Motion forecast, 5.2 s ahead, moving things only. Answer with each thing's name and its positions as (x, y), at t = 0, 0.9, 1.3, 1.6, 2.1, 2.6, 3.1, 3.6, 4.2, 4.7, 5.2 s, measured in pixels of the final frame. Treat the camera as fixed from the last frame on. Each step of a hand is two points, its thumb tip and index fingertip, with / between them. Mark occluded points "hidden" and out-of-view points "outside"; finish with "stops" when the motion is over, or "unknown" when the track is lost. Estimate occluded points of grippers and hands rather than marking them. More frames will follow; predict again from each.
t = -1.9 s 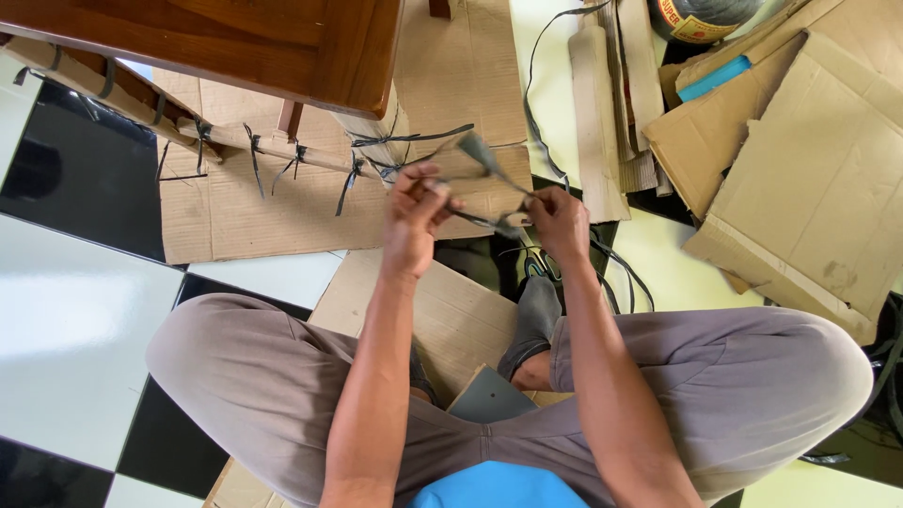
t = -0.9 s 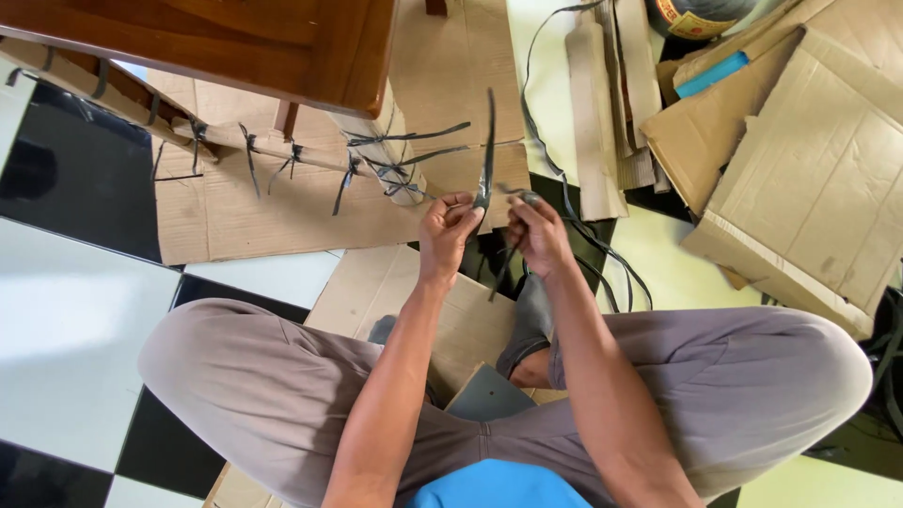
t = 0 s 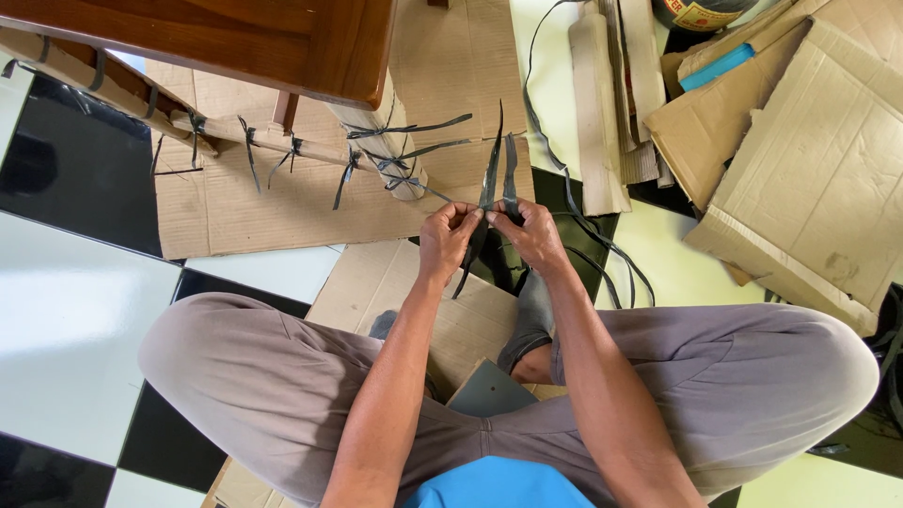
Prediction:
black plastic twine strip: (487, 198) (459, 228) (352, 193) (385, 187) (459, 207) (451, 214) (454, 208) (458, 209) (446, 211) (350, 227) (442, 251)
bunch of black plastic twine strips: (509, 198) (520, 197) (573, 220) (572, 206) (487, 214) (469, 213) (473, 217) (477, 215) (484, 223) (584, 215) (542, 197)
left hand: (479, 214)/(479, 212) (462, 200)/(464, 202) (341, 187)/(346, 189) (399, 192)/(401, 195) (471, 216)/(471, 223) (467, 214)/(467, 225) (466, 209)/(466, 213) (469, 212)/(470, 216) (456, 208)/(464, 217) (344, 224)/(350, 229) (459, 238)/(458, 237)
right hand: (490, 217)/(493, 216) (510, 214)/(512, 218) (586, 226)/(580, 224) (570, 200)/(569, 204) (471, 229)/(472, 228) (475, 223)/(476, 221) (484, 217)/(483, 218) (487, 219)/(483, 219) (496, 221)/(495, 222) (620, 204)/(613, 206) (553, 181)/(556, 181)

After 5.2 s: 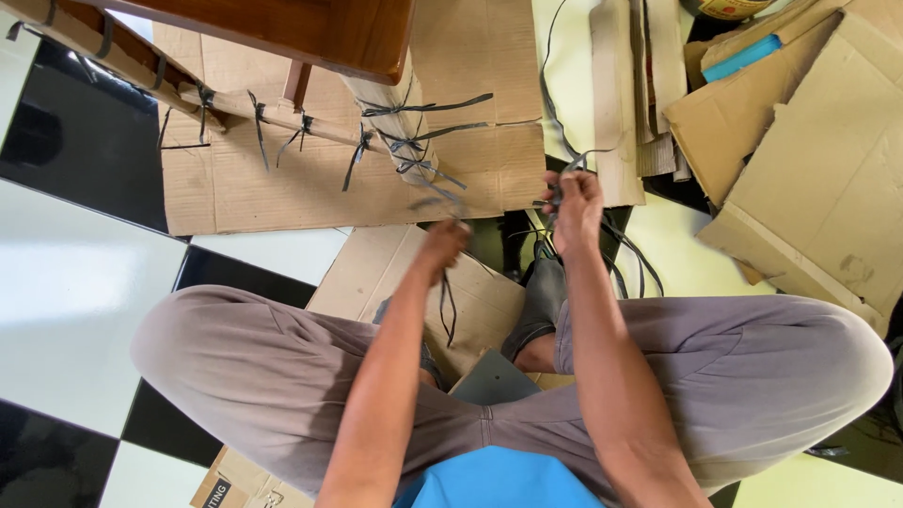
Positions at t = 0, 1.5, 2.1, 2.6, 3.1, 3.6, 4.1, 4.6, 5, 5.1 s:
black plastic twine strip: (449, 240) hidden (422, 194) (423, 204) (423, 203) (424, 209) (418, 204) (418, 206) stops
bunch of black plastic twine strips: (562, 190) (443, 304) stops
left hand: (467, 227)/(465, 226) (406, 216)/(402, 212) (404, 207)/(403, 212) (431, 210)/(432, 215) (435, 217)/(434, 216) (428, 225)/(429, 223) (410, 207)/(420, 214) (407, 203)/(420, 206) (420, 224)/(420, 222) (418, 223)/(418, 222)
right hand: (568, 173)/(572, 173) (435, 200)/(437, 196) (456, 194)/(452, 192) (433, 225)/(427, 227) (429, 203)/(428, 195) (429, 209)/(417, 204) (423, 210)/(422, 212) (431, 217)/(433, 212) stops

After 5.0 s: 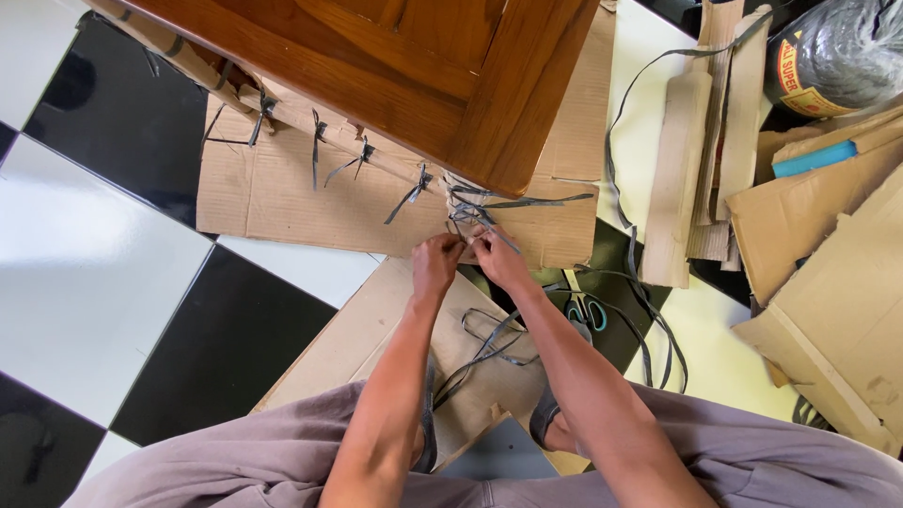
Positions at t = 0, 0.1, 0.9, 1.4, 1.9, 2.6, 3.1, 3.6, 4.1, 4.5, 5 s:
left hand: (462, 247)/(462, 244) (461, 246)/(461, 244) (448, 229)/(445, 232) (478, 249)/(474, 253) (478, 253)/(474, 253) (471, 262)/(473, 256) (442, 232)/(466, 236) (468, 231)/(473, 238) (469, 234)/(469, 242) (469, 238)/(467, 241) (455, 232)/(458, 238)
right hand: (472, 241)/(472, 240) (472, 241)/(475, 234) (508, 208)/(513, 206) (492, 238)/(491, 246) (485, 239)/(483, 245) (481, 241)/(474, 234) (482, 241)/(480, 238) (479, 240)/(481, 234) (483, 245)/(475, 234) (476, 245)/(471, 238) (483, 247)/(483, 247)

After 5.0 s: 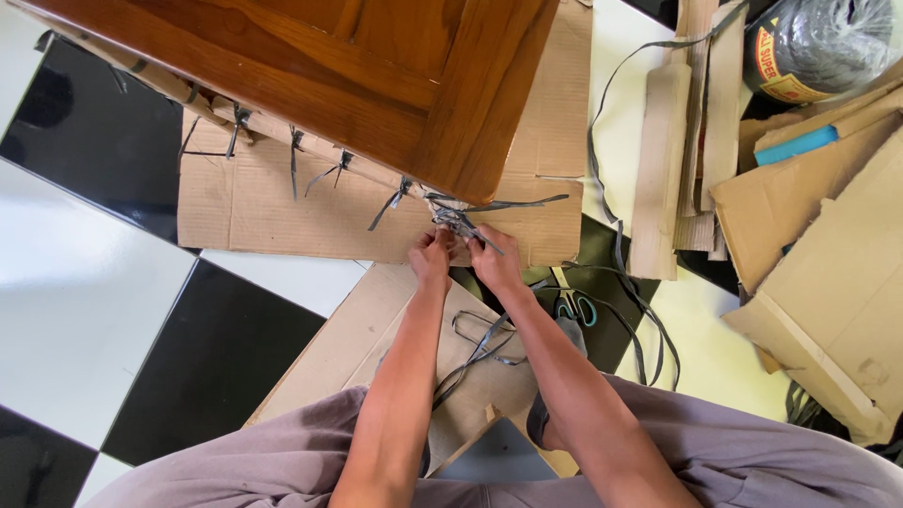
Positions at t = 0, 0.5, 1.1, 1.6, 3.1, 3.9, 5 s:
black plastic twine strip: (454, 233) (456, 231) (460, 234) (460, 238) (476, 260) stops
bunch of black plastic twine strips: (480, 343) (480, 343) (480, 343) (480, 343) (480, 343) (532, 297) (507, 308)
left hand: (443, 226)/(446, 232) (438, 221)/(438, 225) (458, 231)/(458, 234) (459, 230)/(458, 234) (458, 269)/(462, 272) (489, 338)/(496, 321) (471, 329)/(471, 312)
right hand: (470, 240)/(470, 239) (477, 240)/(478, 244) (469, 250)/(472, 254) (469, 261)/(475, 268) (585, 295)/(584, 294) (552, 280)/(547, 276) (511, 343)/(524, 321)

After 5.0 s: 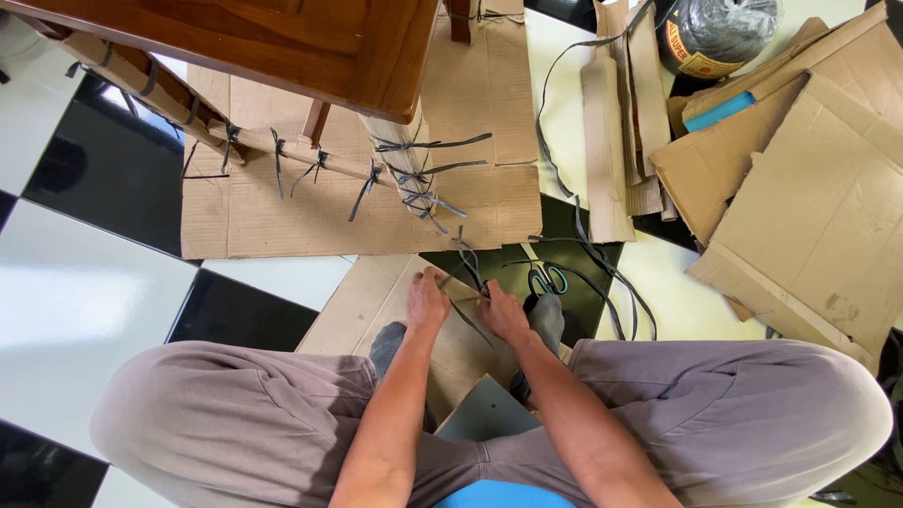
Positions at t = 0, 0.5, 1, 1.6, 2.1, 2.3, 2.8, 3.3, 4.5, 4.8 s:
wooden table with cardboard-wrapped legs: (268, 40) (268, 40) (268, 40) (268, 40) outside outside outside (229, 5) outside outside
bunch of black plastic twine strips: (474, 275) (468, 284) (537, 216) (542, 154) (533, 187) (550, 176) (558, 214) (419, 222) stops
left hand: (441, 293)/(439, 278) (455, 260)/(454, 253) (426, 208)/(426, 202) (254, 82)/(294, 96) (314, 71)/(324, 86) (340, 82)/(335, 84) (346, 68)/(290, 78) (285, 68)/(239, 73) (75, 54)/(95, 36) (32, 85)/(72, 75)
right hand: (481, 303)/(490, 283) (472, 298)/(475, 297) (523, 208)/(518, 233) (551, 181)/(562, 182) (556, 211)/(562, 212) (560, 201)/(567, 206) (563, 254)/(581, 243) (561, 147)/(562, 146) outside outside

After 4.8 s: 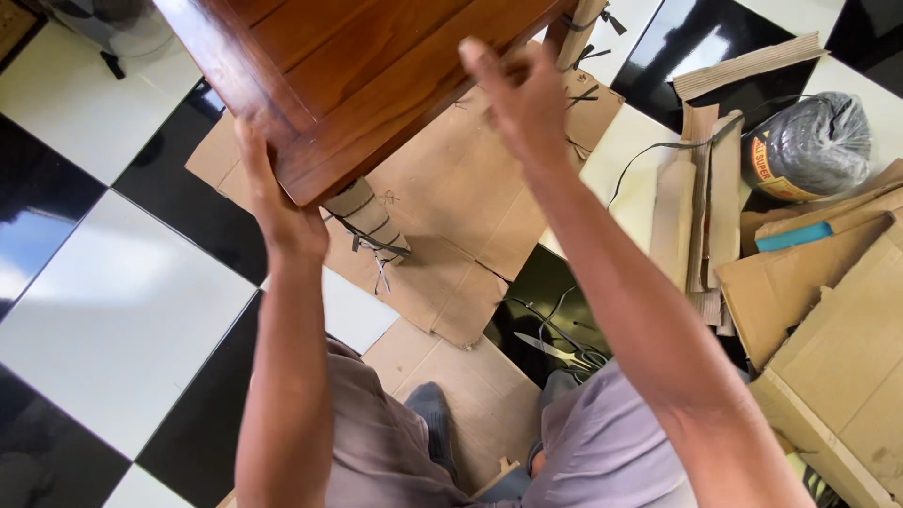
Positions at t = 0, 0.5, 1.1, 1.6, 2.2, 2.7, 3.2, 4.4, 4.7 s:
wooden table with cardboard-wrapped legs: (360, 63) (353, 66) (360, 61) (378, 68) (406, 129) (707, 168) stops
square cardboard sheet with folded edges: (847, 367) (847, 367) (847, 367) (847, 367) (847, 367) (847, 367) (847, 367) outside outside
left hand: (253, 139)/(258, 118) (300, 209)/(222, 176) (161, 145)/(144, 89) (154, 133)/(136, 81) (149, 207)/(137, 149) (434, 256)/(427, 235) (634, 387)/(648, 390) (618, 394)/(630, 365) (626, 352)/(625, 328)
right hand: (473, 58)/(501, 68) outside outside/(604, 25) (628, 101)/(631, 125) (654, 204)/(645, 218) (644, 290)/(646, 284) (702, 369)/(703, 370) (699, 337)/(677, 316) (669, 323)/(650, 322)

